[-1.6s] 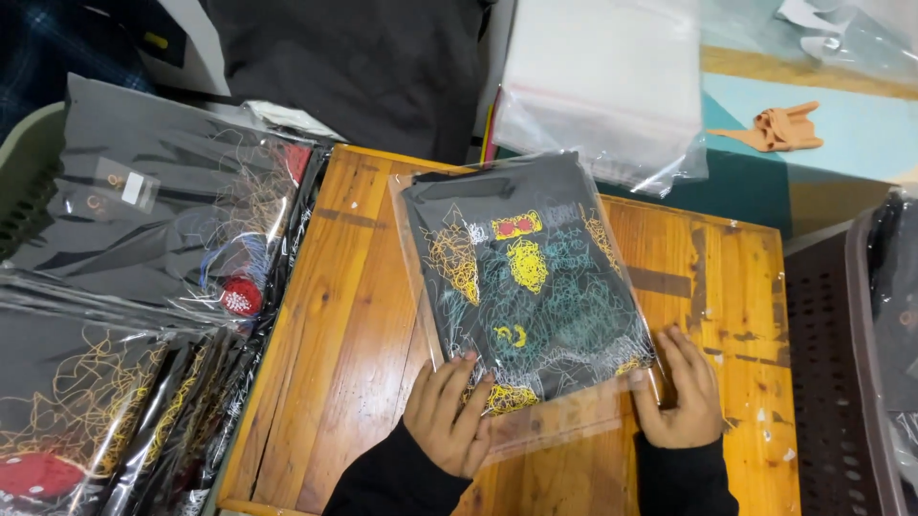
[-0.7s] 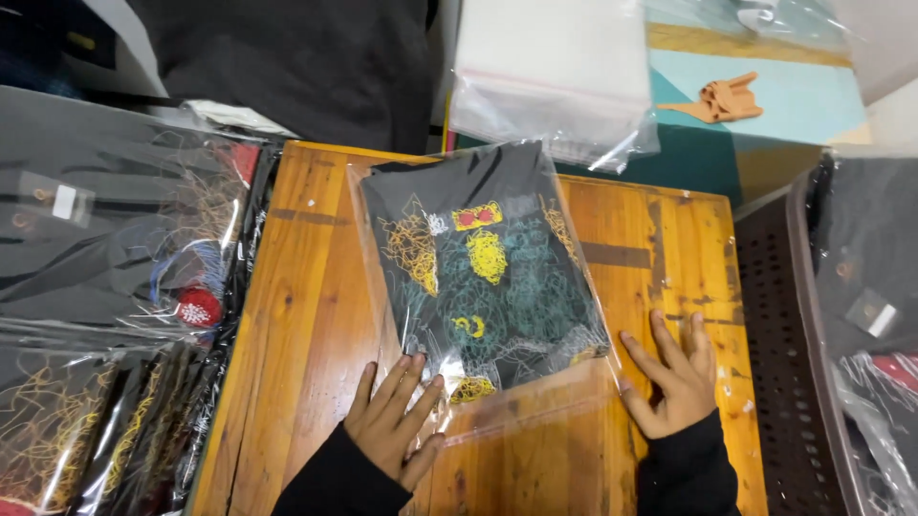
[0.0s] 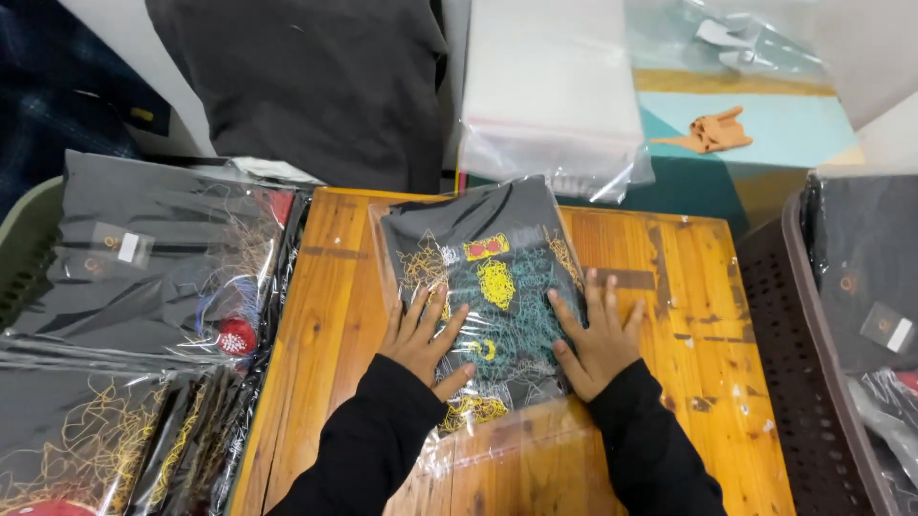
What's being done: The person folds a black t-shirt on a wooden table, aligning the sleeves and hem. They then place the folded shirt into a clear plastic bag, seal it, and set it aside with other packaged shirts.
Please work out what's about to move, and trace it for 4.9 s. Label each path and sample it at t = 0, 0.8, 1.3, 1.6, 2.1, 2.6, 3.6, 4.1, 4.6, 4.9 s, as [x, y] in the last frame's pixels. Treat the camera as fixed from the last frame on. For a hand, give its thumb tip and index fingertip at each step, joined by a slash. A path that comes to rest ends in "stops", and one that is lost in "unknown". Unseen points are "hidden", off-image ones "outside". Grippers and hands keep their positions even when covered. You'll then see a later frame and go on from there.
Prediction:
black printed t-shirt in clear plastic bag: [488, 312] [517, 310] [516, 303] [518, 297] [525, 298] [526, 297] [524, 297] [511, 299] [497, 323] [496, 322]
thin peel-off adhesive liner strip: [516, 446] [516, 446] [516, 446] [562, 380] [576, 373] [591, 368] [590, 371] [716, 464] hidden hidden
left hand: [476, 367]/[468, 310] [514, 473]/[540, 428] outside/[521, 460] [500, 505]/[513, 456] [503, 505]/[518, 451] [503, 496]/[519, 451] [502, 502]/[517, 451] [468, 478]/[476, 448] [385, 472]/[398, 447] [383, 463]/[400, 437]
right hand: [556, 340]/[553, 292] [600, 443]/[594, 442] [531, 501]/[530, 467] [545, 508]/[532, 467] [541, 469]/[532, 459] [542, 469]/[535, 462] [538, 461]/[533, 462] [795, 501]/[748, 448] unknown

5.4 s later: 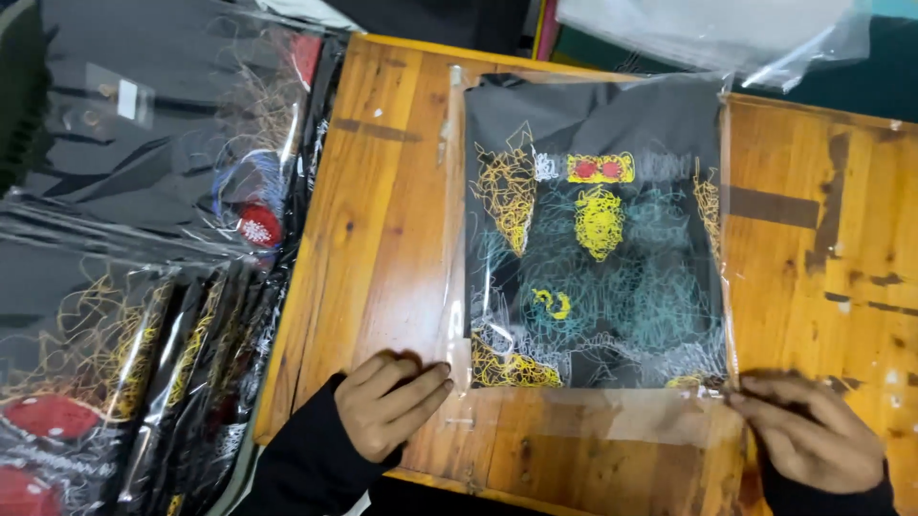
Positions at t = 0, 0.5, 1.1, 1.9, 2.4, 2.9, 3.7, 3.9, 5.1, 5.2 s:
left hand: [436, 391]/[449, 384] [446, 379]/[453, 388] [415, 386]/[424, 383] [411, 387]/[425, 383] [416, 376]/[428, 367] [413, 367]/[422, 362] [421, 349]/[415, 354] [424, 349]/[419, 358] [429, 335]/[425, 345] [424, 325]/[420, 339]
right hand: [744, 408]/[734, 396] [746, 403]/[742, 397] [725, 424]/[721, 425] [725, 420]/[723, 426] [720, 414]/[721, 413] [723, 395]/[714, 403] [708, 388]/[709, 392] [716, 391]/[711, 395] [718, 353]/[716, 341] [718, 358]/[714, 344]

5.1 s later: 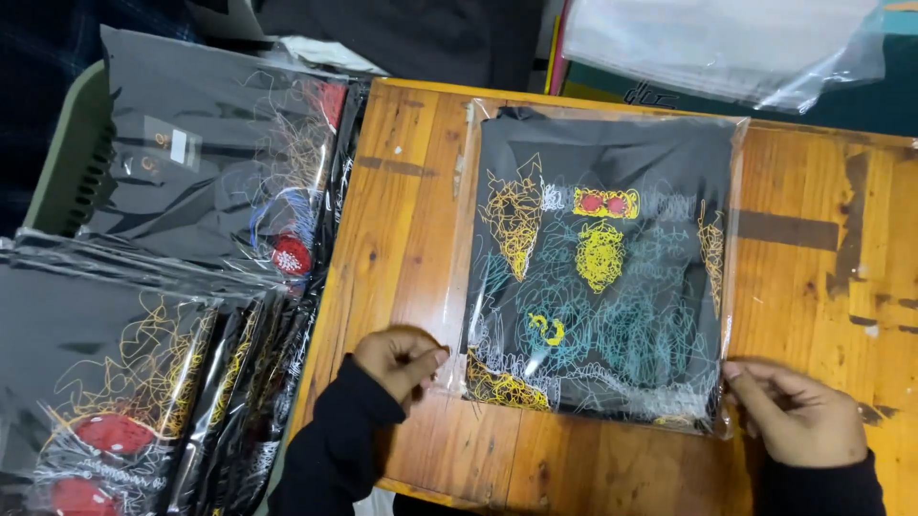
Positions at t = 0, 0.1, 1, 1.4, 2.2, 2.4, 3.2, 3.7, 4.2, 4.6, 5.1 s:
black printed t-shirt in clear plastic bag: [597, 268] [599, 269] [603, 268] [603, 271] [603, 272] [603, 272] [606, 260] [606, 277] [604, 289] [594, 386] [590, 371]
left hand: [445, 357]/[442, 367] [441, 347]/[437, 361] [443, 348]/[449, 351] [447, 343]/[452, 342] [450, 359]/[443, 362] [464, 374]/[437, 362] [578, 359]/[575, 281] [451, 308]/[458, 259] [543, 349]/[520, 283] [554, 461]/[515, 366] [595, 248]/[575, 178]
right hand: [734, 374]/[732, 362] [736, 380]/[731, 365] [740, 374]/[734, 364] [741, 376]/[733, 366] [741, 372]/[736, 367] [742, 374]/[735, 368] [682, 323]/[696, 268] [769, 358]/[758, 291] [663, 369]/[693, 304] [634, 471]/[676, 400] [630, 254]/[640, 199]

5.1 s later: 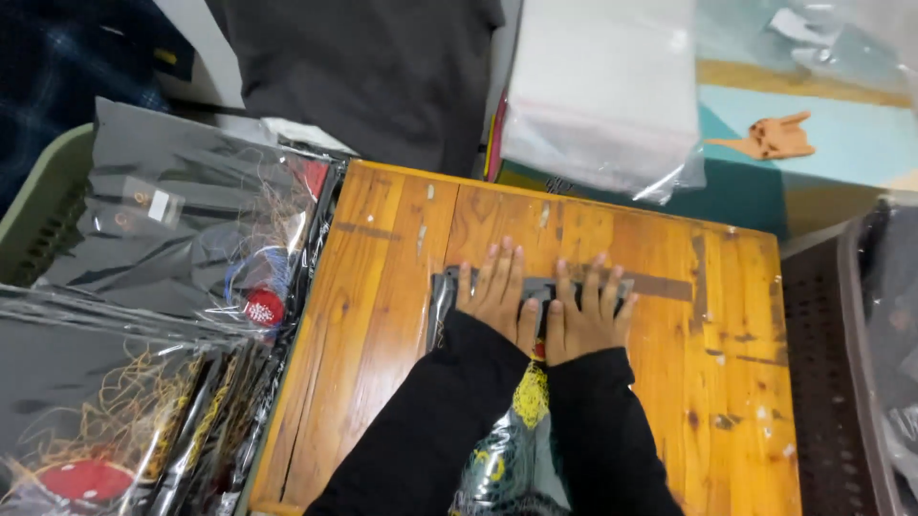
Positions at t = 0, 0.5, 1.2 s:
left hand: [531, 303]/[515, 252] [535, 294]/[504, 247] [504, 287]/[471, 248]

